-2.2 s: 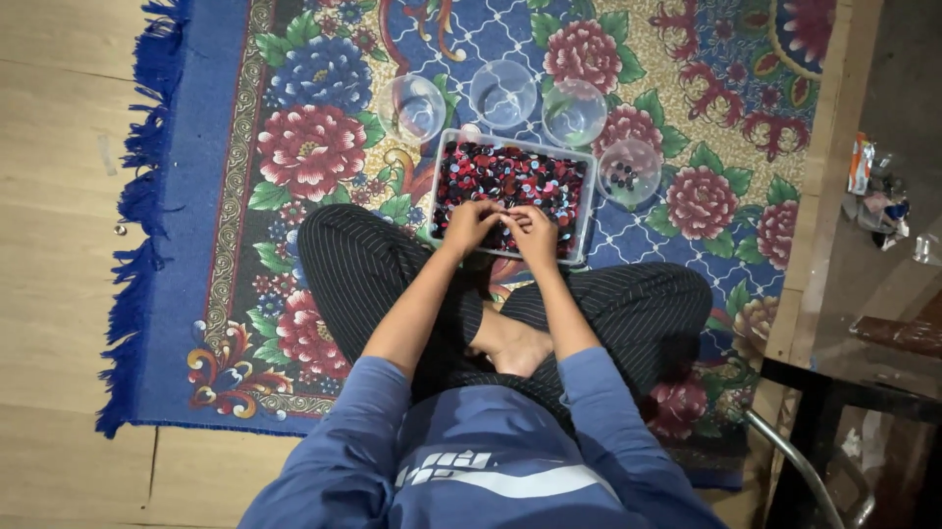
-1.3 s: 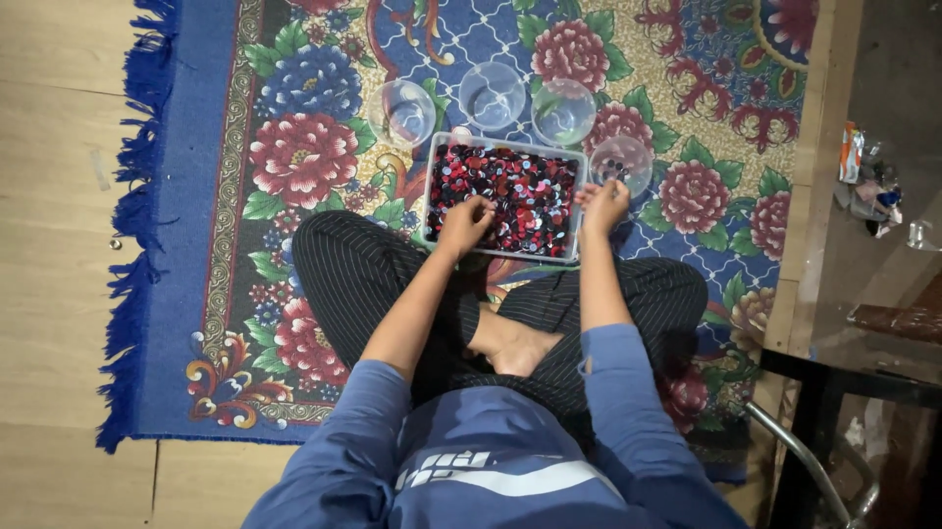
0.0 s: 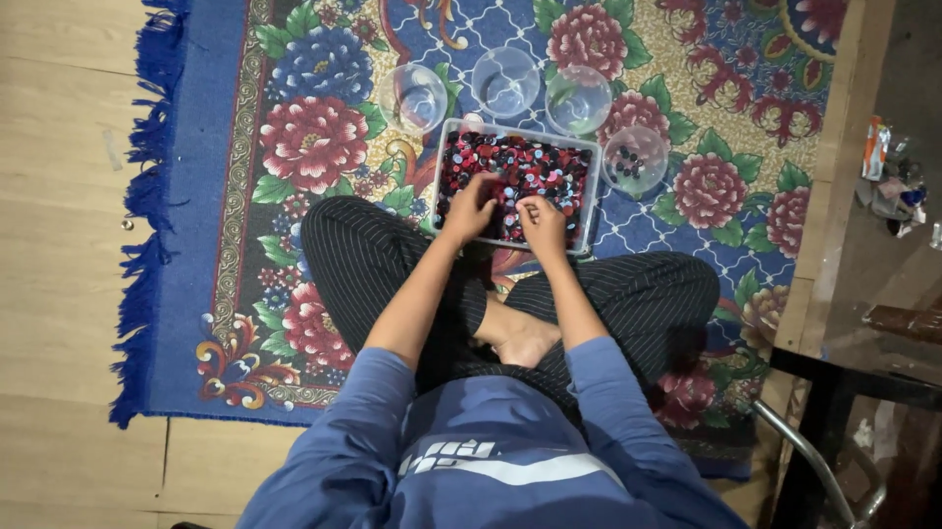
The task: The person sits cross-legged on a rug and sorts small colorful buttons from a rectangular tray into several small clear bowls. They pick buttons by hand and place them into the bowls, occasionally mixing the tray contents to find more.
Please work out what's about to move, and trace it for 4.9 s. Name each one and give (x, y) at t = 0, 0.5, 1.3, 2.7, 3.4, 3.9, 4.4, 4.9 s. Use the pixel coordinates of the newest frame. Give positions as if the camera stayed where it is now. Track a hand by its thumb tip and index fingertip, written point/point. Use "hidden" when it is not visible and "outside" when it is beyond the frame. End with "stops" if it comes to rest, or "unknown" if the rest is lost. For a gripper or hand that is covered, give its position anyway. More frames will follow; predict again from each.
small dark button: (520, 204) (533, 199) (551, 180) (619, 168) hidden hidden hidden hidden
small dark button: hidden hidden hidden hidden (517, 204) (537, 195) (536, 196) (559, 187)
left hand: (496, 202)/(499, 176) (481, 199)/(481, 185) (489, 202)/(491, 197) (499, 196)/(500, 190) (502, 201)/(505, 191) (514, 198)/(515, 191) (503, 192)/(502, 189) (501, 197)/(498, 192)
right hand: (519, 206)/(520, 202) (537, 199)/(538, 194) (543, 188)/(547, 177) (614, 170)/(626, 163) (516, 207)/(516, 200) (539, 196)/(540, 191) (537, 196)/(539, 192) (559, 188)/(556, 187)

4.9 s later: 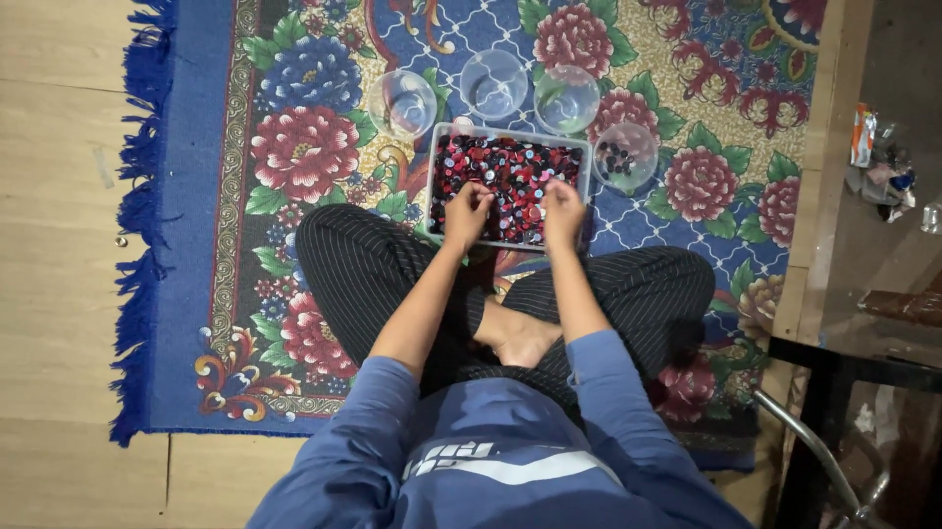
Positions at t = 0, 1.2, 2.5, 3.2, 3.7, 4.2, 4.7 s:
small dark button: hidden hidden (530, 193) (550, 184) (611, 161) hidden hidden
left hand: (492, 197)/(489, 193) (496, 217)/(498, 187) (503, 208)/(494, 193) (494, 200)/(495, 194) (493, 200)/(493, 191) (501, 207)/(502, 197) (495, 216)/(497, 211)
right hand: (549, 186)/(546, 185) (506, 203)/(505, 199) (529, 193)/(527, 188) (549, 188)/(550, 179) (594, 171)/(613, 156) (507, 206)/(506, 200) (521, 198)/(522, 194)

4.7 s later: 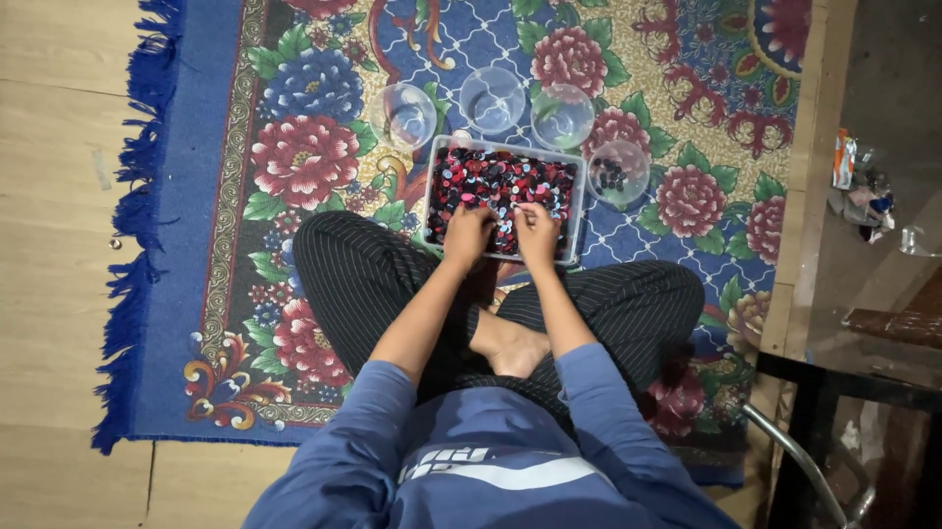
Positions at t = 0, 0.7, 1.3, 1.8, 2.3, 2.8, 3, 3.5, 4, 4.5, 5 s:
small dark button: (517, 207) (605, 179) hidden hidden hidden hidden hidden hidden hidden hidden hidden
small dark button: hidden hidden (492, 214) (502, 210) (515, 205) (602, 174) hidden hidden hidden hidden hidden
small dark button: hidden hidden hidden hidden hidden hidden hidden (497, 216) (503, 215) (528, 198) (608, 175)
left hand: (493, 227)/(495, 222) (490, 213)/(492, 207) (495, 217)/(495, 206) (491, 211)/(495, 198) (485, 209)/(482, 200) (489, 212)/(487, 203) (493, 214)/(491, 203) (497, 218)/(496, 206) (474, 203)/(474, 195) (492, 240)/(480, 194) (477, 223)/(480, 199)
right hand: (518, 209)/(519, 205) (593, 186)/(607, 177) (494, 218)/(496, 207) (503, 216)/(501, 204) (513, 212)/(517, 200) (597, 182)/(608, 172) (583, 186)/(595, 174) (500, 222)/(502, 211) (505, 221)/(501, 211) (527, 204)/(529, 193) (596, 185)/(613, 173)

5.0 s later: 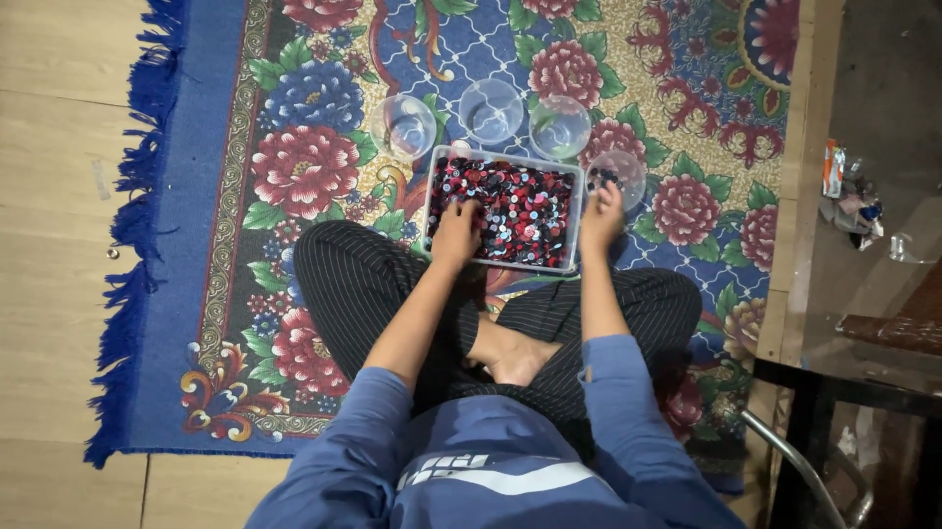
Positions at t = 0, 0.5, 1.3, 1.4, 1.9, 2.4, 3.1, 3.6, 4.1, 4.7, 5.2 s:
left hand: (476, 231)/(479, 207) (483, 231)/(464, 196) (494, 258)/(473, 205) (493, 260)/(472, 206) (487, 248)/(467, 209) (496, 210)/(497, 180) (475, 199)/(482, 191) (475, 210)/(476, 197) (479, 212)/(480, 196) (477, 210)/(476, 192) (483, 216)/(478, 201)
right hand: (593, 193)/(609, 182) (545, 229)/(541, 216) (519, 236)/(538, 217) (506, 241)/(533, 218) (499, 237)/(526, 215) (499, 205)/(512, 189) (515, 202)/(516, 185) (516, 215)/(525, 197) (523, 214)/(526, 203) (520, 220)/(522, 210) (524, 219)/(520, 211)

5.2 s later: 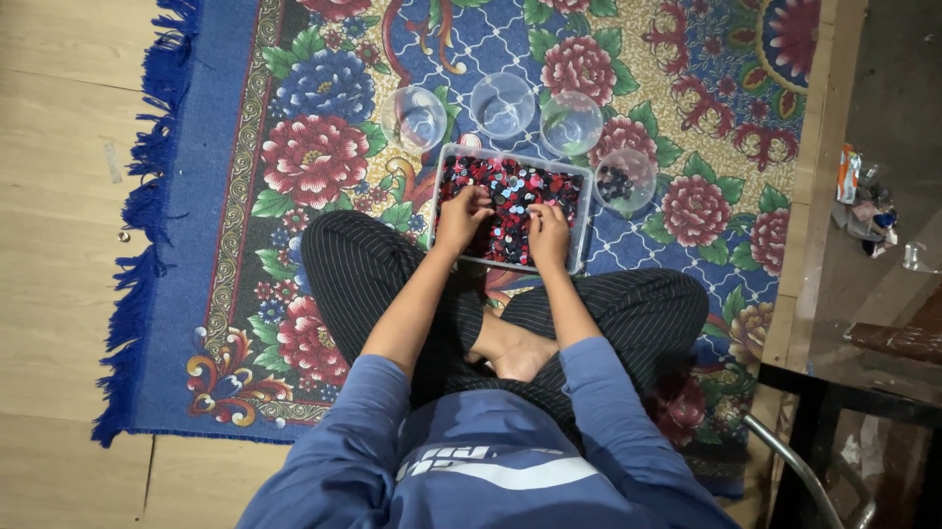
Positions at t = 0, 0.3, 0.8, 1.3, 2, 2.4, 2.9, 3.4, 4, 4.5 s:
small dark button: hidden (487, 196) (504, 218) (540, 208) hidden hidden hidden hidden hidden hidden
right hand: (533, 215)/(530, 207) (535, 220)/(532, 210) (504, 222)/(507, 217) (537, 209)/(539, 209) (563, 195)/(562, 184) (505, 195)/(499, 181) (502, 207)/(502, 201) (507, 215)/(510, 212) (514, 211)/(520, 208) (517, 210)/(522, 205)

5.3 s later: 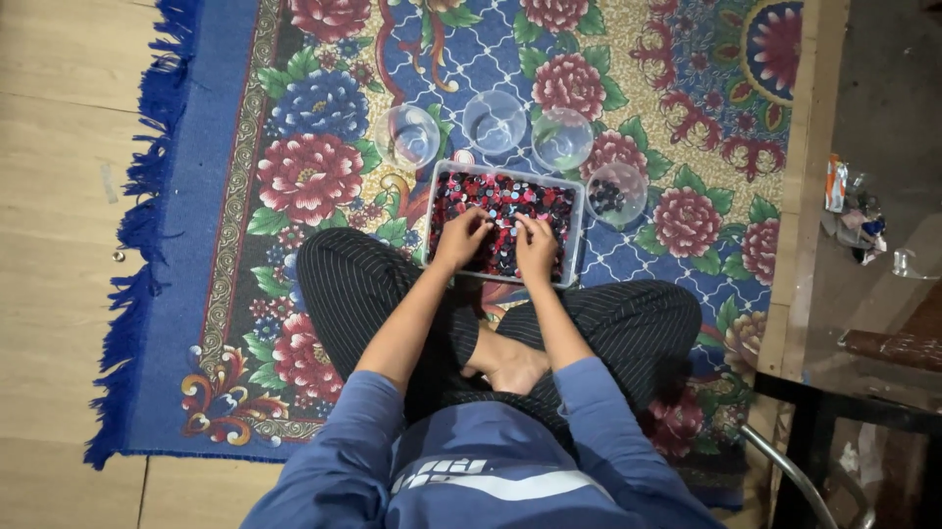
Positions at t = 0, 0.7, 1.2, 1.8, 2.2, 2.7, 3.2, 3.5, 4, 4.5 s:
small dark button: (520, 219) (596, 193) hidden hidden hidden hidden hidden hidden hidden hidden
small dark button: hidden hidden (494, 223) (507, 226) (555, 215) hidden hidden hidden hidden hidden
small dark button: hidden hidden hidden hidden hidden hidden (489, 225) (500, 229) (508, 229) (557, 219)
left hand: (491, 225)/(491, 216) (492, 227)/(493, 223) (496, 228)/(496, 220) (489, 224)/(493, 218) (492, 227)/(490, 223) (491, 226)/(490, 223) (492, 229)/(494, 226) (492, 230)/(498, 225) (476, 231)/(473, 207) (488, 244)/(488, 234)
right hand: (520, 223)/(516, 214) (581, 202)/(599, 191) (497, 232)/(500, 223) (507, 228)/(509, 225) (568, 210)/(562, 209) (606, 195)/(595, 194) (491, 228)/(493, 222) (502, 231)/(501, 226) (509, 230)/(509, 224) (566, 215)/(564, 210)

